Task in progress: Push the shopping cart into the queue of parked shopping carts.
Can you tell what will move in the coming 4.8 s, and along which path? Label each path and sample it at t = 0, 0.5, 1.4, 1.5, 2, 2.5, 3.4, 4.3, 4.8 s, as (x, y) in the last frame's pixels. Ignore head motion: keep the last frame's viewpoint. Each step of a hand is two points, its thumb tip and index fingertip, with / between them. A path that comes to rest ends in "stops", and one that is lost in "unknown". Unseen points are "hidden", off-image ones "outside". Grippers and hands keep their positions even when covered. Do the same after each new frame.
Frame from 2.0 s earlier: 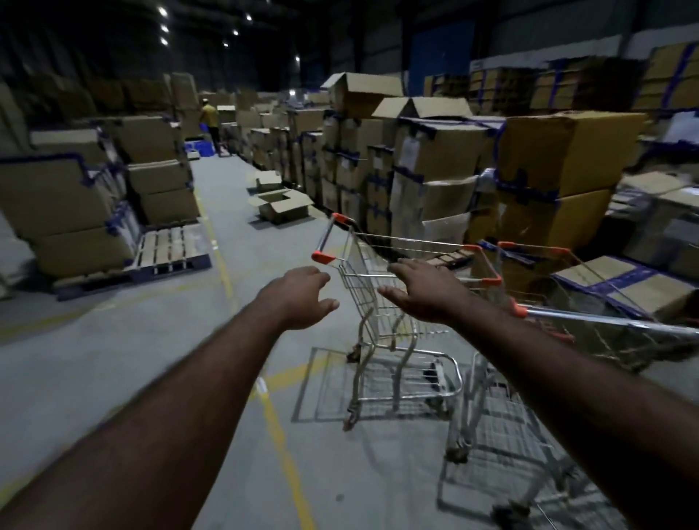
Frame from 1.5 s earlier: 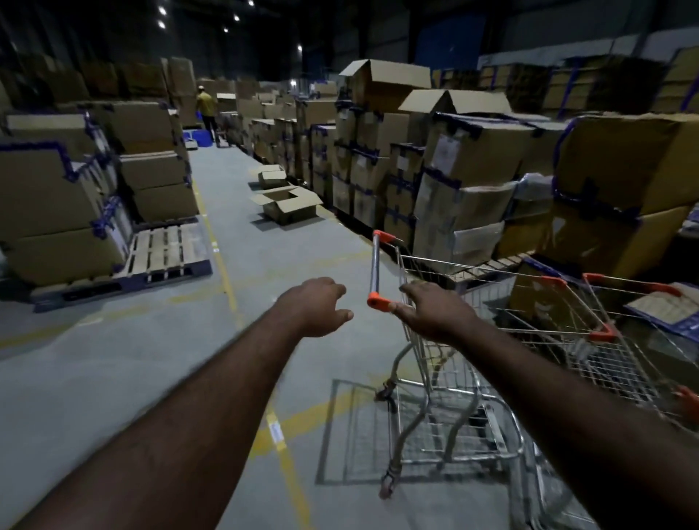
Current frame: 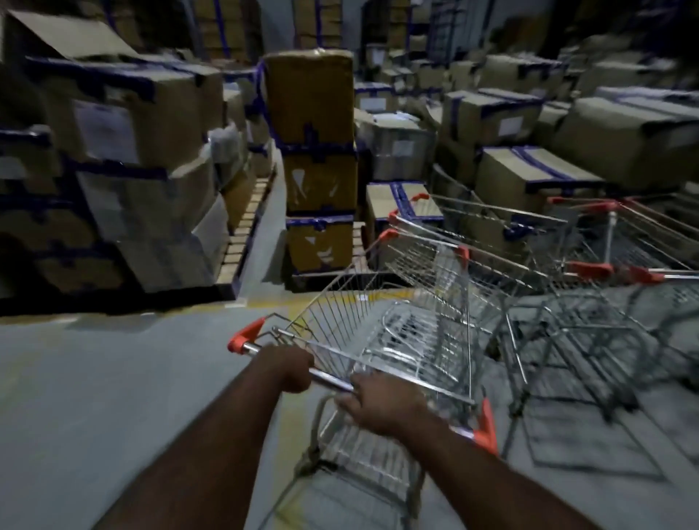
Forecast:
wire shopping cart with orange corners and plain chrome handle: (382, 350) (396, 348) (381, 373) (384, 379) (381, 408) (375, 435) (389, 474) stops
left hand: (299, 375)/(306, 370) (317, 412)/(320, 408) outside outside outside outside outside outside outside
right hand: (336, 395)/(354, 387) (422, 447)/(450, 430) outside/(528, 510) outside/(535, 524) outside outside outside outside outside

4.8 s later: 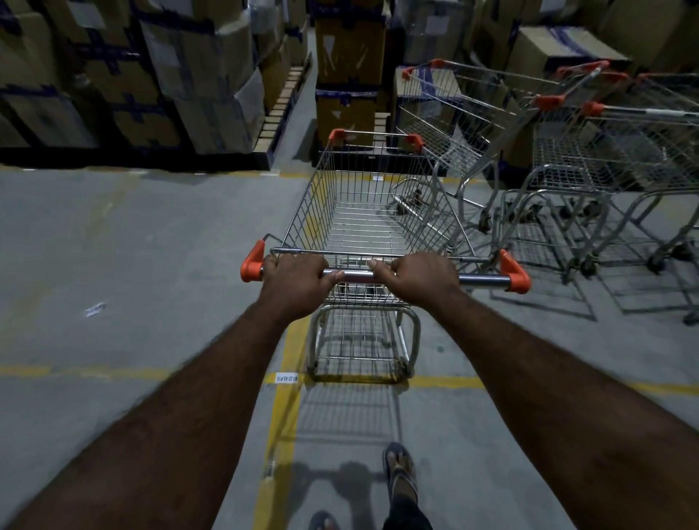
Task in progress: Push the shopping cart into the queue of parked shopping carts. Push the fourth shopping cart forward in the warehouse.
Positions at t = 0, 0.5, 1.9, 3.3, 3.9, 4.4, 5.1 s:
wire shopping cart with orange corners and plain chrome handle: (369, 235) (368, 240) (318, 231) stops
wire shopping cart with orange corners and small handle sticker: (464, 133) (464, 133) (464, 133) (467, 127) (448, 138) (444, 133) (449, 148)
left hand: (341, 269)/(324, 280) (352, 258)/(336, 273) (617, 77)/(601, 86) (527, 76)/(518, 85) (496, 86)/(480, 105) (498, 85)/(482, 105) (518, 102)/(492, 127)
right hand: (370, 262)/(393, 277) (373, 261)/(396, 280) (647, 72)/(647, 71) (526, 99)/(518, 104) (522, 82)/(527, 98) (517, 84)/(524, 104) (542, 102)/(547, 121)

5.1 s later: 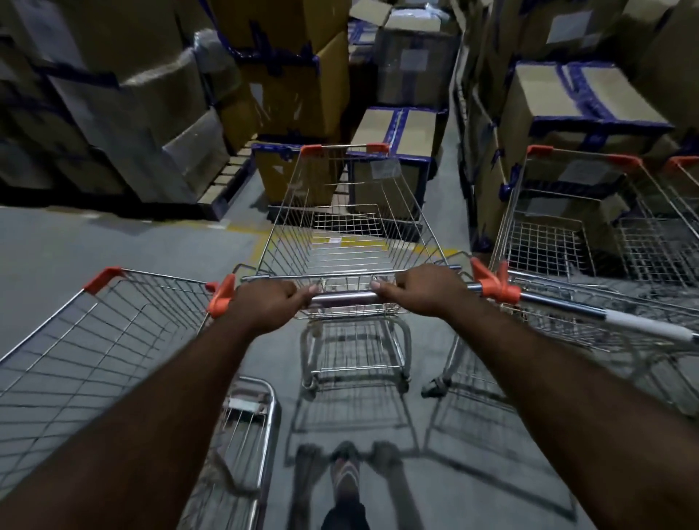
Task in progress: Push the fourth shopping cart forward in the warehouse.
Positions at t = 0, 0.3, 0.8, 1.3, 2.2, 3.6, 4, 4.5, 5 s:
wire shopping cart with orange corners and plain chrome handle: (104, 382) (104, 382) (104, 382) (104, 382) (104, 382) (104, 382) (121, 397) (128, 392) (131, 391)
wire shopping cart with orange corners and small handle sticker: (349, 257) (343, 278) (324, 321) (286, 388) outside outside outside outside outside
left hand: (318, 287)/(298, 309) (317, 317)/(298, 337) (275, 378)/(259, 381) (219, 484)/(209, 432) outside outside outside outside outside
right hand: (372, 286)/(406, 300) (378, 315)/(417, 330) (372, 377)/(412, 386) (345, 488)/(401, 468) outside outside outside outside outside

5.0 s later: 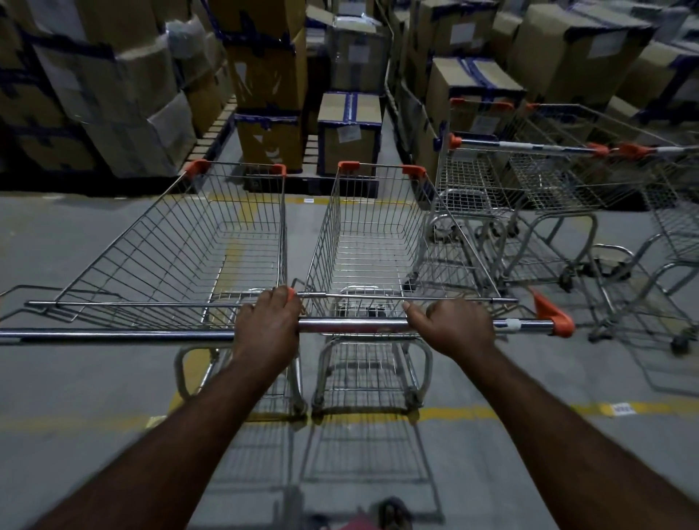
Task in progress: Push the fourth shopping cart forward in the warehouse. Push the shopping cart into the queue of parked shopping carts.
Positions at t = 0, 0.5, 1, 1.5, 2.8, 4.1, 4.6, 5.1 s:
wire shopping cart with orange corners and plain chrome handle: (208, 264) (208, 265) (211, 266) (212, 266) (205, 268) (283, 219) stops
wire shopping cart with orange corners and small handle sticker: (377, 271) (381, 274) (381, 275) (380, 275) (379, 273) (338, 253) stops
left hand: (287, 330)/(292, 294) (289, 333)/(293, 297) (291, 332)/(295, 294) (289, 335)/(294, 298) (307, 341)/(299, 305) (594, 224)/(569, 223) (622, 185)/(598, 190) (597, 142)/(573, 143)
right hand: (405, 306)/(441, 330) (405, 309)/(437, 334) (436, 304)/(471, 334) (438, 304)/(472, 334) (438, 309)/(454, 332) (606, 220)/(602, 214) (635, 182)/(632, 179) (625, 135)/(619, 135)

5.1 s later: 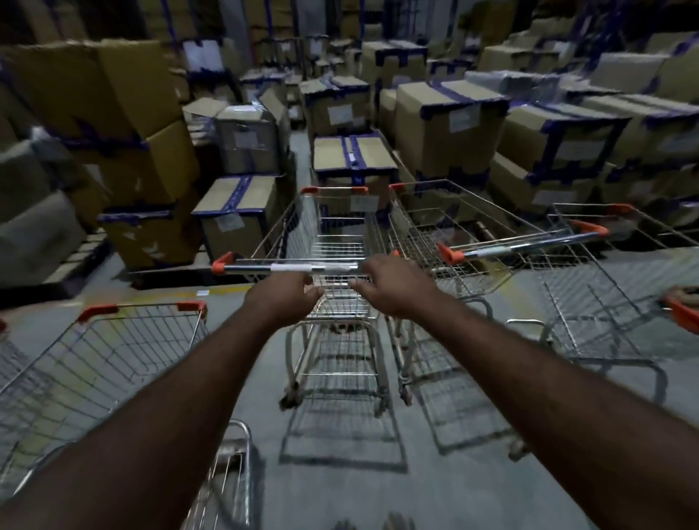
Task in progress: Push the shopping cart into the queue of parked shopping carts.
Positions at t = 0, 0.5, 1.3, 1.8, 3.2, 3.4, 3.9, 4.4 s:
wire shopping cart with orange corners and small handle sticker: (115, 399) (115, 399) (115, 399) (115, 399) (115, 399) (115, 399) (96, 434) (97, 436)
wire shopping cart with orange corners and white handle label: (333, 262) (331, 263) (332, 290) (317, 312) (302, 378) (305, 388) (308, 412) (310, 432)
left hand: (323, 287)/(310, 283) (301, 270)/(291, 252) (284, 315)/(275, 312) (234, 380)/(240, 365) outside/(118, 510) outside outside outside
right hand: (349, 280)/(362, 270) (334, 255)/(345, 252) (356, 288)/(379, 303) (354, 338)/(382, 348) (365, 489)/(402, 494) (374, 524)/outside outside outside

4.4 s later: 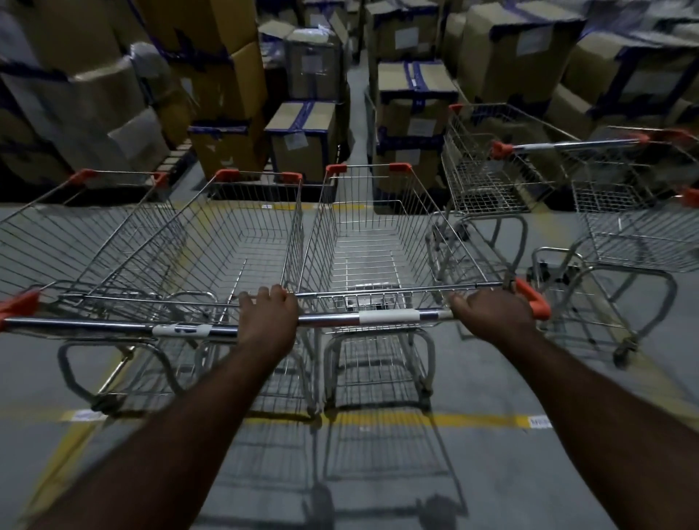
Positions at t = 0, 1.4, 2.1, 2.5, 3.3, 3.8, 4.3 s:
wire shopping cart with orange corners and small handle sticker: (224, 266) (214, 280) (210, 277) (212, 274) (214, 270) (208, 275) (221, 272)
wire shopping cart with orange corners and white handle label: (374, 273) (384, 298) (383, 295) (383, 290) (384, 285) (385, 287) (392, 286)
left hand: (285, 320)/(287, 294) (281, 339)/(282, 316) (292, 337)/(286, 324) (292, 332)/(285, 318) (296, 327)/(287, 309) (301, 334)/(301, 309) (381, 333)/(372, 315)
right hand: (450, 294)/(475, 320) (459, 332)/(486, 354) (458, 330)/(486, 359) (459, 325)/(486, 357) (456, 318)/(483, 350) (453, 316)/(469, 336) (448, 294)/(460, 307)

